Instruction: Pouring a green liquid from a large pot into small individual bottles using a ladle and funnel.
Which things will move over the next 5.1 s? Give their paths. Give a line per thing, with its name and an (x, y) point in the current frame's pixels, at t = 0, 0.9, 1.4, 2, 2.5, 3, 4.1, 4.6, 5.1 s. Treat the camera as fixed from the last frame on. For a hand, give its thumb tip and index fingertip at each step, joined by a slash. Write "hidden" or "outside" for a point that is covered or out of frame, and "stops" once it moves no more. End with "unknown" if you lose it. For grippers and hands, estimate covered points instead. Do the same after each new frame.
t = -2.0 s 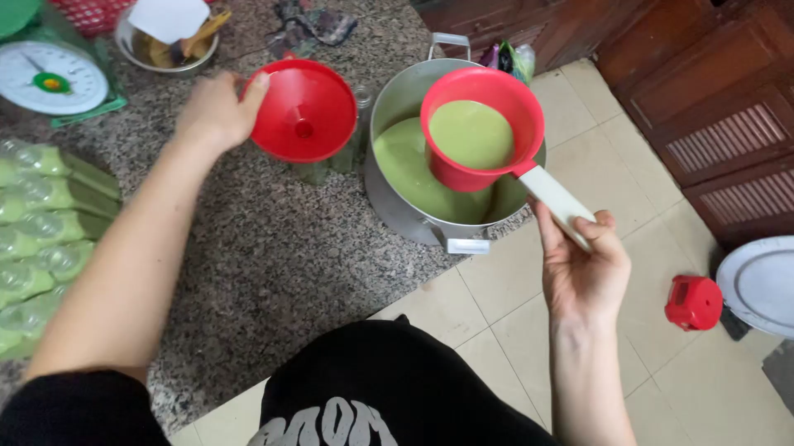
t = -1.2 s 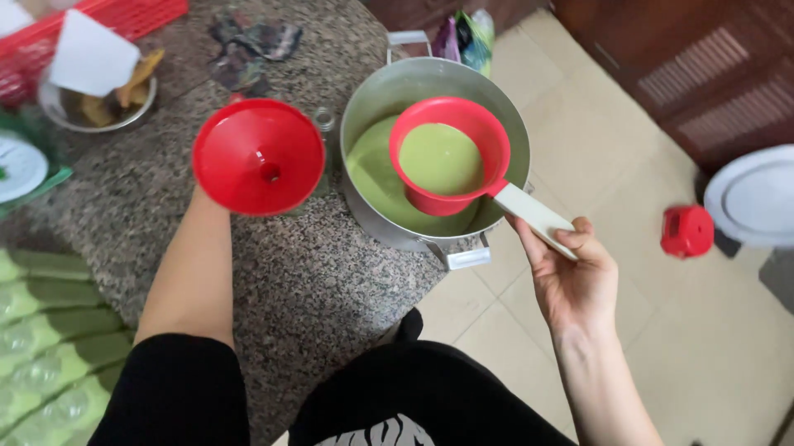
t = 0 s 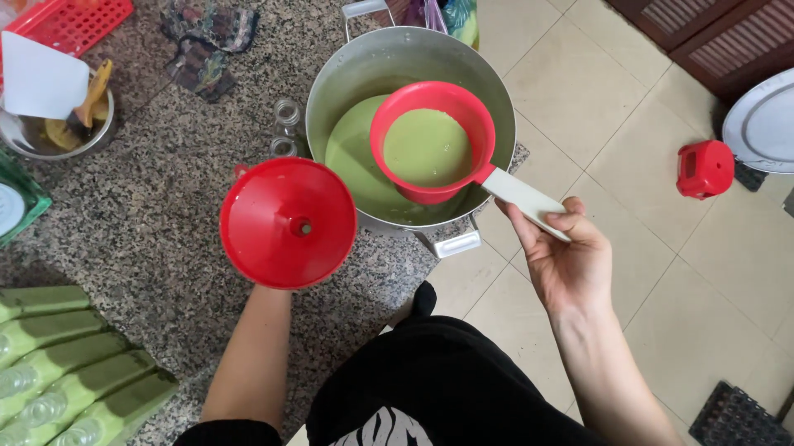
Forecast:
red plastic funnel: (288, 223) (324, 209) (326, 274) (334, 268) (328, 275) stops
red ladle with white handle: (433, 141) (443, 159) (441, 191) (420, 209) (415, 204) (416, 218) (409, 223) stops
left hand: (296, 165)/(308, 156) (268, 234)/(284, 225) (278, 273)/(294, 244) (291, 265)/(310, 250) (285, 269)/(306, 252) (284, 271)/(305, 254) (281, 267)/(302, 248) (281, 267)/(303, 248) (281, 263)/(303, 241)
right hand: (553, 217)/(569, 211) (592, 245)/(610, 239) (610, 279)/(649, 268) (598, 288)/(633, 280) (604, 284)/(647, 272) (612, 303)/(659, 291) (614, 309)/(665, 293) stops

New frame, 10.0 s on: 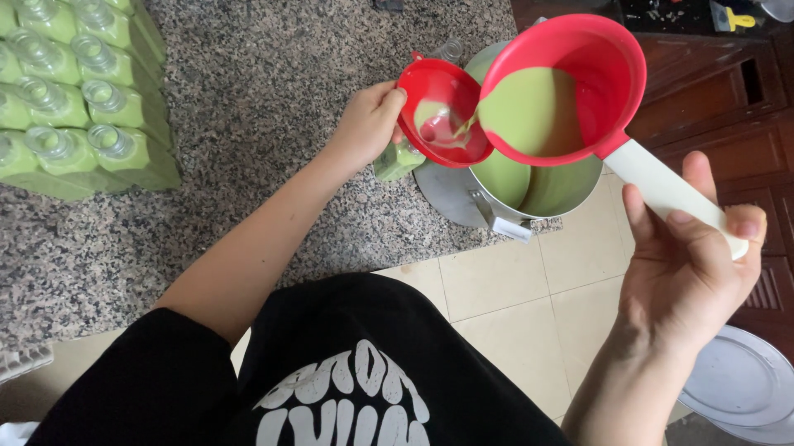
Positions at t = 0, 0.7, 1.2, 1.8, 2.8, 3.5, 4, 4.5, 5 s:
red plastic funnel: (443, 113) (443, 112) (446, 109) (434, 88) (430, 39) (440, 63) stops
red ladle with white handle: (562, 90) (562, 90) (583, 102) (610, 118) (618, 130) (612, 85) (582, 50) stops
left hand: (400, 90)/(417, 99) (399, 88)/(417, 97) (397, 90)/(411, 102) (376, 75)/(384, 102) (369, 38)/(376, 61) (394, 47)/(407, 56) stops
right hand: (684, 212)/(734, 211) (684, 214)/(734, 211) (705, 223)/(733, 231) (716, 237)/(738, 245) (711, 245)/(735, 250) (682, 204)/(725, 207) (632, 156)/(674, 154) (637, 153)/(681, 151) (636, 154)/(681, 149)

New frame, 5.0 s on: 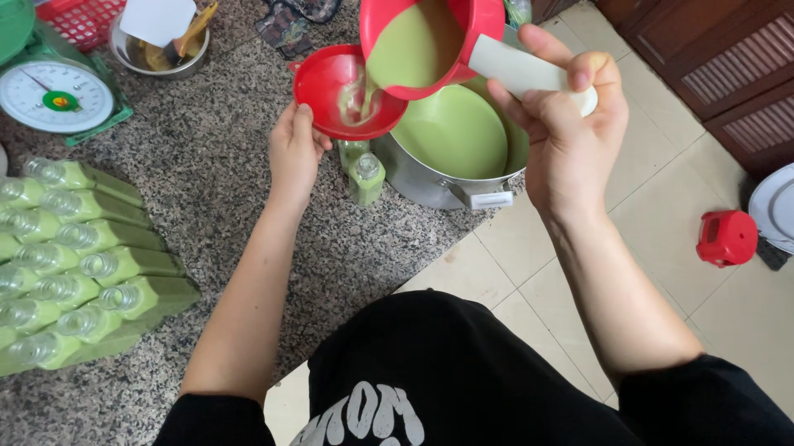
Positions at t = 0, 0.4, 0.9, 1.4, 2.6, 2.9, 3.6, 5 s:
red ladle with white handle: (431, 37) (432, 37) (435, 37) (437, 36) (431, 39) (429, 38) (424, 38) (415, 42)
right hand: (537, 99)/(571, 76) (536, 98)/(570, 75) (536, 98)/(574, 77) (535, 98)/(569, 79) (523, 102)/(559, 82) (522, 101)/(558, 84) (514, 102)/(550, 84) (503, 103)/(535, 92)

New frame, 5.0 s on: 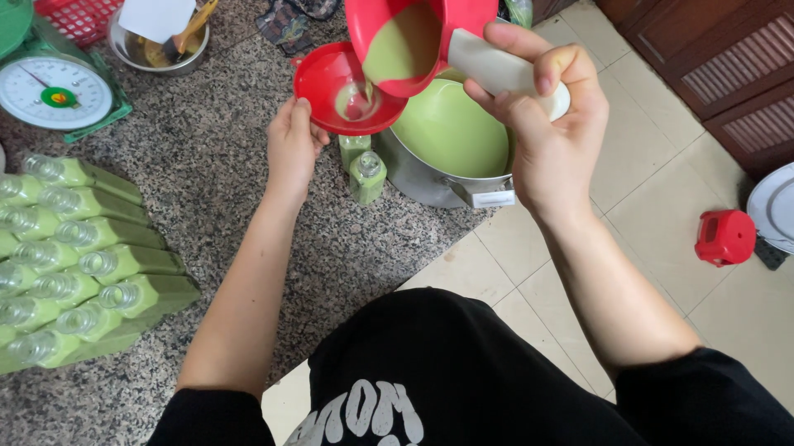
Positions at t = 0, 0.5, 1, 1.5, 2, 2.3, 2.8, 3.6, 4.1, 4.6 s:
red plastic funnel: (349, 89) (348, 89) (348, 90) (349, 89) (344, 80) (339, 76) (325, 57) (362, 66) (354, 71) (353, 71)
red ladle with white handle: (418, 33) (416, 34) (416, 34) (419, 30) (490, 46) (501, 57) (511, 78) (494, 8) (430, 5) outside
left hand: (302, 99)/(320, 93) (301, 99)/(319, 93) (301, 99)/(321, 94) (301, 100)/(321, 102) (292, 97)/(310, 110) (284, 99)/(300, 115) (268, 91)/(285, 103) (309, 77)/(325, 86) (310, 80)/(326, 81) (308, 80)/(324, 79)
right hand: (507, 96)/(539, 85) (503, 97)/(537, 84) (505, 97)/(540, 84) (541, 81)/(575, 60) (619, 108)/(648, 99) (621, 125)/(652, 117) (619, 146)/(650, 142) (564, 98)/(600, 95) (478, 97)/(500, 105) (452, 120)/(472, 134)

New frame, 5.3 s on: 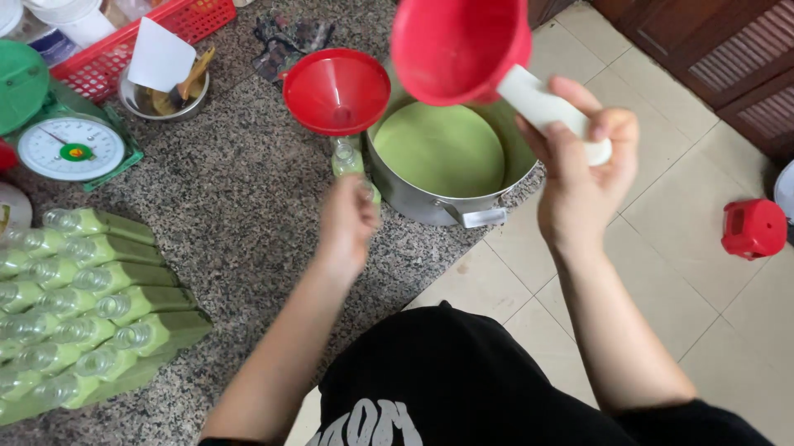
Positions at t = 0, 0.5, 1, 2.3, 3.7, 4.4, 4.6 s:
red plastic funnel: (336, 92) (336, 92) (336, 92) (336, 92) (349, 101) stops
red ladle with white handle: (460, 42) (508, 112) (500, 120) (489, 106) (435, 57) (427, 57) (429, 56)
large metal pot: (452, 133) (446, 127) (486, 141) (469, 131) (443, 154) stops
left hand: (354, 177)/(361, 180) (442, 198)/(402, 189) (437, 227)/(406, 184) (454, 203)/(402, 192) (315, 115)/(325, 100) (312, 109)/(323, 98) (313, 108)/(324, 97)
right hand: (560, 124)/(592, 123) (554, 191)/(575, 195) (523, 211)/(521, 207) (602, 156)/(624, 151) (517, 83)/(543, 85) (502, 85)/(530, 88) (500, 86)/(527, 90)

